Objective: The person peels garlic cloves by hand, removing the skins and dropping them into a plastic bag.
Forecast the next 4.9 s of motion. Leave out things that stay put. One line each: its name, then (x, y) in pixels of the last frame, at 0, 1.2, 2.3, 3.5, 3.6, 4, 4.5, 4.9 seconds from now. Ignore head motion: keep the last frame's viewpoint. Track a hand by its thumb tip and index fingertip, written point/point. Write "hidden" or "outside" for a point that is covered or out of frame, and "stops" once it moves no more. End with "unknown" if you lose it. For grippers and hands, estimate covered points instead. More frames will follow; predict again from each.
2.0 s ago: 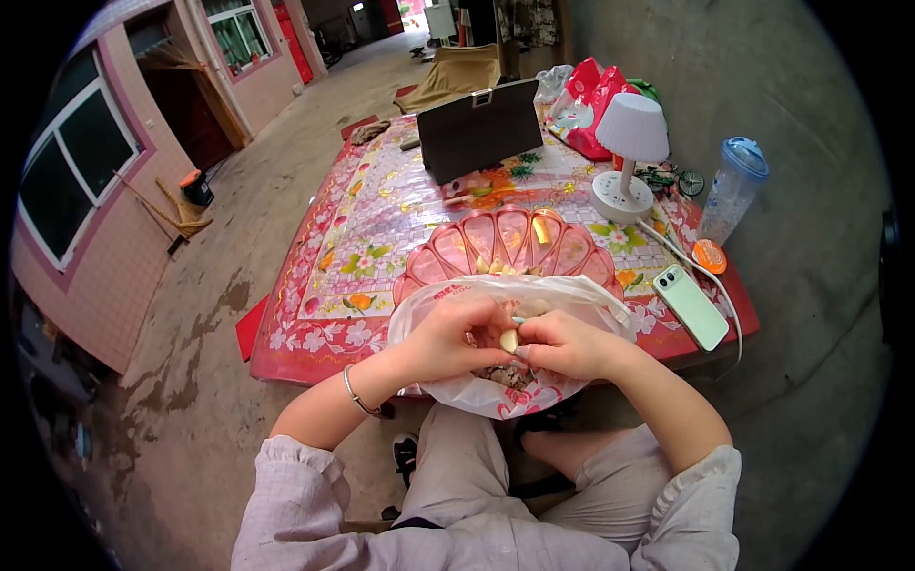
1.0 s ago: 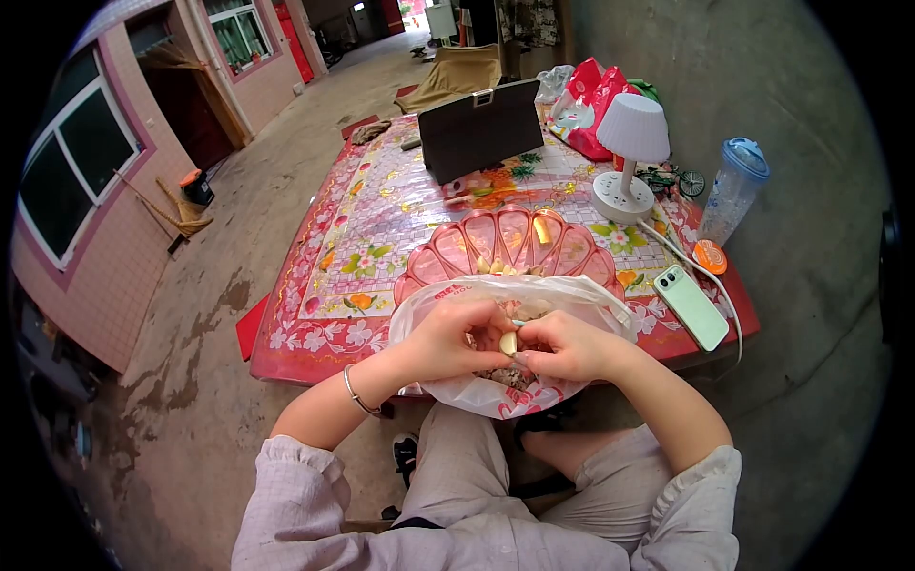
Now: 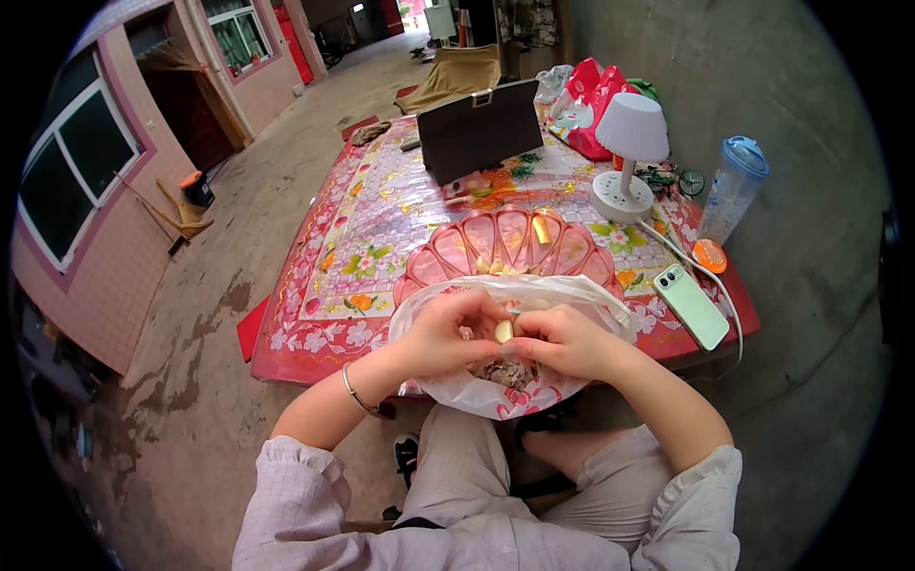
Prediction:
pale garlic clove: (503, 331) (490, 295) (506, 304) (505, 313) (503, 310) (502, 305) (502, 304) (507, 310)
left hand: (504, 350)/(504, 319) (477, 286)/(498, 288) (492, 309)/(500, 290) (490, 312)/(505, 299) (488, 307)/(501, 293) (490, 306)/(501, 291) (487, 307)/(497, 288) (491, 312)/(505, 297)
right hand: (511, 344)/(522, 346) (522, 342)/(536, 357) (525, 311)/(514, 312) (529, 314)/(518, 306) (530, 312)/(520, 295) (528, 313)/(512, 300) (532, 304)/(520, 306) (525, 304)/(520, 316)

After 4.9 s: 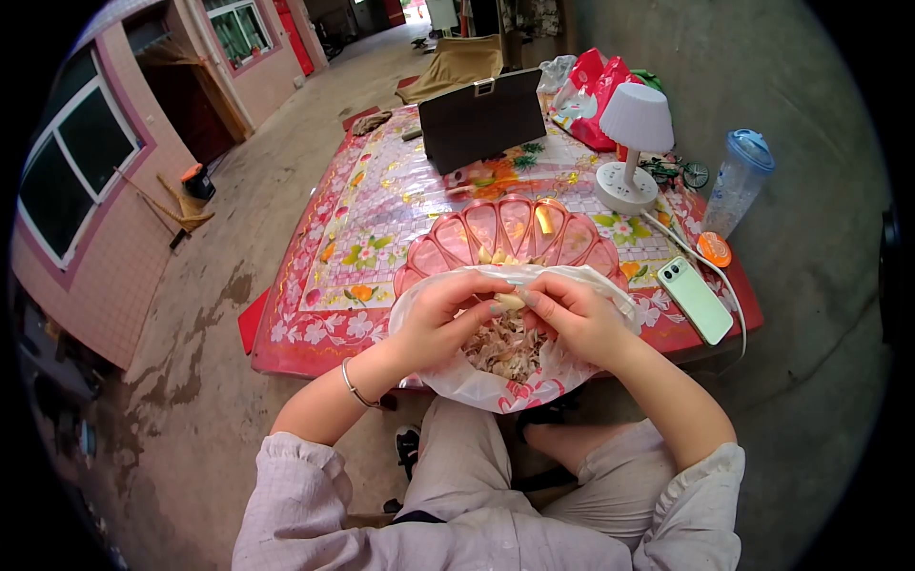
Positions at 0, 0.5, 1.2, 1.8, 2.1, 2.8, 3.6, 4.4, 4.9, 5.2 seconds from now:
pale garlic clove: (509, 301) (510, 303) (512, 300) (512, 305) (513, 310) (515, 313) (501, 317) (503, 322) (487, 299) (485, 307)
left hand: (493, 304)/(507, 288) (496, 307)/(508, 286) (491, 307)/(505, 288) (493, 312)/(504, 293) (502, 316)/(511, 300) (509, 316)/(516, 301) (501, 326)/(498, 300) (500, 335)/(514, 303) (487, 311)/(491, 290) (486, 308)/(484, 291)
right hand: (528, 296)/(523, 308) (531, 304)/(520, 303) (533, 298)/(527, 300) (530, 298)/(525, 309) (533, 303)/(525, 317) (524, 311)/(520, 326) (519, 327)/(516, 324) (522, 325)/(515, 329) (526, 325)/(520, 332) (519, 327)/(526, 310)

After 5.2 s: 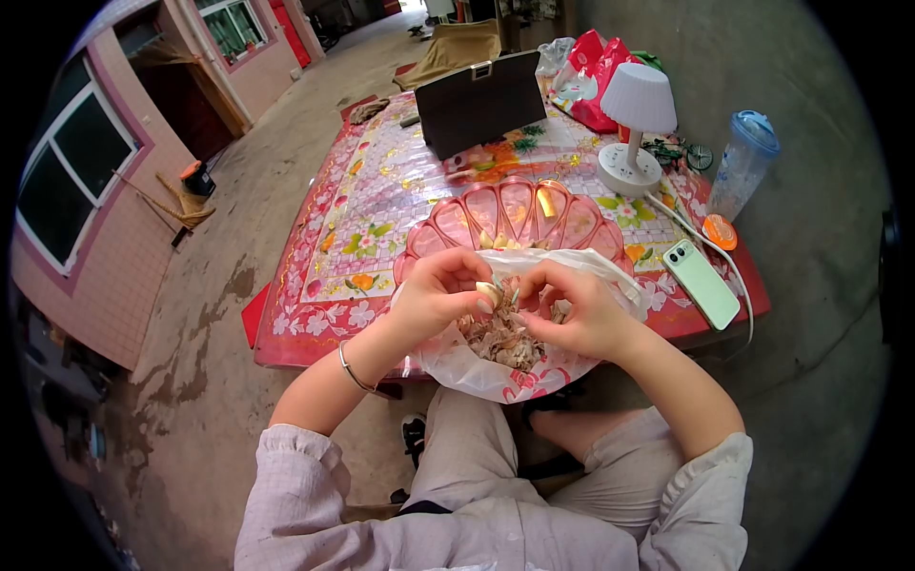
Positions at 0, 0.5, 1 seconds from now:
left hand: (488, 294)/(485, 276) (504, 284)/(488, 285) (515, 303)/(495, 299)

